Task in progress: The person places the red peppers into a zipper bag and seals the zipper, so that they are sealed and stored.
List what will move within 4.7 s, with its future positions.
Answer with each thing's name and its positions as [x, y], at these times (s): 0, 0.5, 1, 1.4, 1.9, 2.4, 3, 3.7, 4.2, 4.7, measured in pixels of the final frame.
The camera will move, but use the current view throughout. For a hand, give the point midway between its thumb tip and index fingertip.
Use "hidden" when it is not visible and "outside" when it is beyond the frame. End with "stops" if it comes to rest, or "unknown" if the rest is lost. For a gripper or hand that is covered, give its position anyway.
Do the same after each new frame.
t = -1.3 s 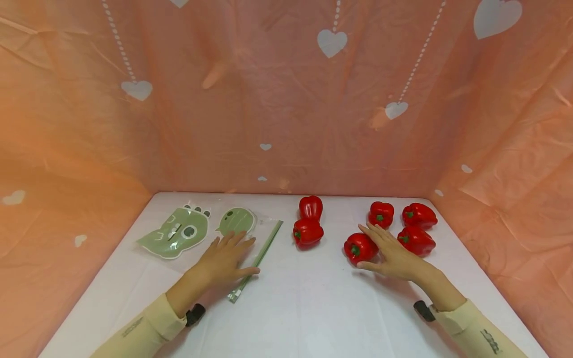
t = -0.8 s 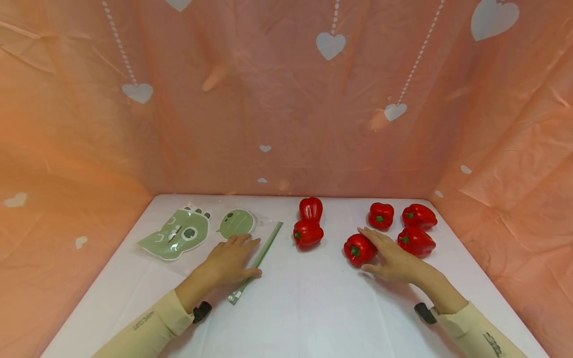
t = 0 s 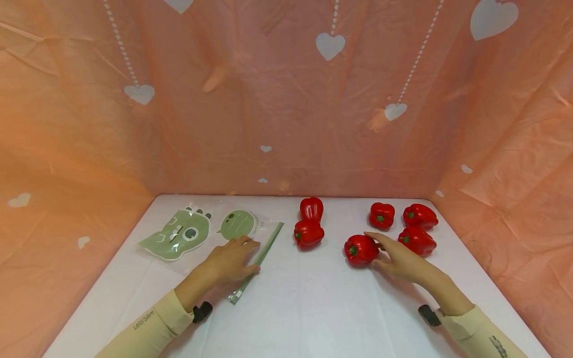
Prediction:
red bell pepper: [361, 251] [358, 252] [355, 254] [351, 256] [339, 261] [321, 256] [293, 242] [274, 234] [271, 238] [271, 240]
left hand: [256, 256] [252, 260] [248, 258] [248, 254] [248, 252] [250, 252] [249, 250] [250, 250] [250, 247] [247, 234]
right hand: [364, 251] [362, 253] [359, 256] [355, 258] [342, 263] [325, 260] [297, 248] [278, 239] [276, 244] [276, 245]

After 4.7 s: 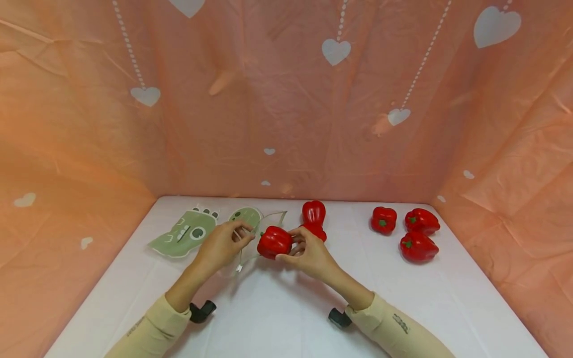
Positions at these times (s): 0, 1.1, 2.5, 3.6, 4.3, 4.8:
red bell pepper: [275, 243] [264, 242] [254, 243] stops
right hand: [279, 248] [270, 245] [269, 239] [311, 227] [311, 232] [313, 236]

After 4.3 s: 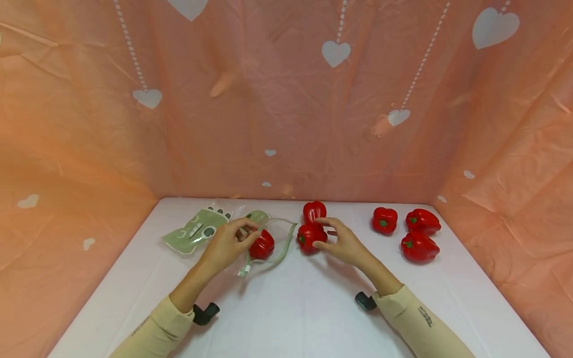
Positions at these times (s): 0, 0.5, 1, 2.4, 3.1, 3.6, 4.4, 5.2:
red bell pepper: [312, 238] [312, 239] [311, 241] [297, 246] [284, 250] [278, 249] [269, 248] [262, 246]
right hand: [312, 232] [314, 237] [314, 240] [302, 248] [289, 253] [284, 250] [274, 250] [265, 245]

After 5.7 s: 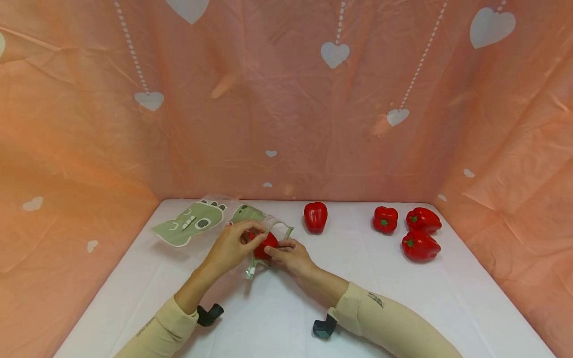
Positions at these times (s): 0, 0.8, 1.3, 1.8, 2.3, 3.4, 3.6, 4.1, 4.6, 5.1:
red bell pepper: [263, 246] [256, 242] [250, 245] stops
right hand: [267, 247] [262, 249] [268, 251] [289, 241] [311, 227] [316, 217] [315, 216] [315, 214] [318, 218] [318, 220]

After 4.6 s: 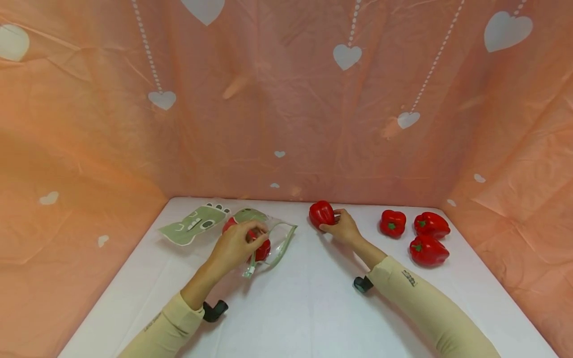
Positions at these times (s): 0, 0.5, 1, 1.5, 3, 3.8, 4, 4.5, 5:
red bell pepper: [321, 215] [321, 219] [322, 223] [320, 228] [296, 251] [285, 255] [284, 254] [277, 252] [274, 250]
right hand: [325, 219] [325, 221] [325, 226] [325, 233] [301, 254] [290, 258] [288, 257] [283, 257] [278, 256]

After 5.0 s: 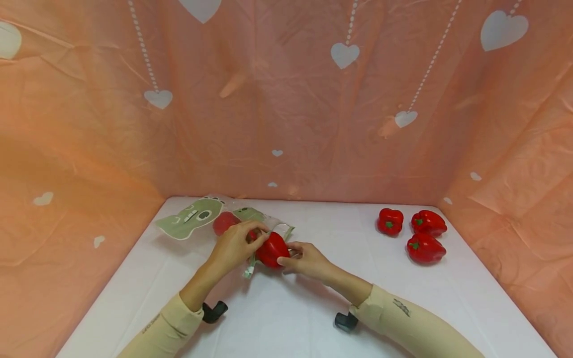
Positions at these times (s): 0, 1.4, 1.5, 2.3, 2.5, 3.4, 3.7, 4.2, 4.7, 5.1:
red bell pepper: [272, 250] [268, 237] [268, 236] [268, 230] stops
right hand: [276, 255] [274, 242] [274, 241] [275, 235] [275, 237] [289, 243] [305, 242] [334, 239] [363, 223] [382, 216]

